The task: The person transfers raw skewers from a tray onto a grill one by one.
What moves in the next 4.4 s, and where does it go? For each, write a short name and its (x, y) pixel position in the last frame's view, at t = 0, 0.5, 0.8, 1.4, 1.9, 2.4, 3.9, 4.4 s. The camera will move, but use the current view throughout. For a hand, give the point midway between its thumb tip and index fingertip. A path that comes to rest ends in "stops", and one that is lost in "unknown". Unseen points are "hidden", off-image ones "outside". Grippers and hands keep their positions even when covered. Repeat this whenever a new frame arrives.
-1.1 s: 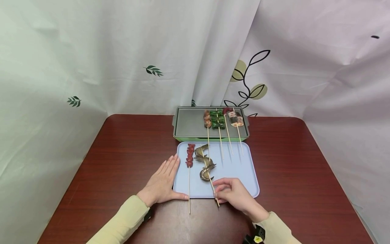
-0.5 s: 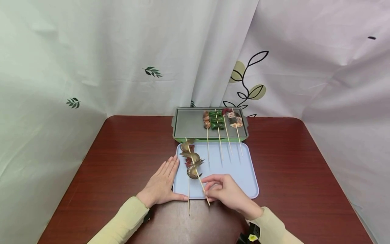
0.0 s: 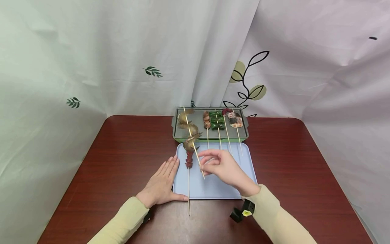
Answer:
shrimp skewer: (190, 133) (193, 122) (195, 124) stops
right hand: (197, 163) (195, 145) (195, 142) (196, 141) (200, 143) (201, 170) (187, 188) (189, 188)

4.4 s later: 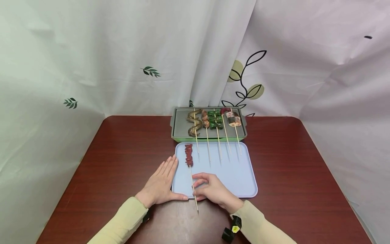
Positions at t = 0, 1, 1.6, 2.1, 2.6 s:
red meat skewer: (190, 162) (183, 157) (183, 131) (181, 122) (181, 123)
right hand: (188, 187) (186, 186) (183, 158) (177, 141) (177, 141)

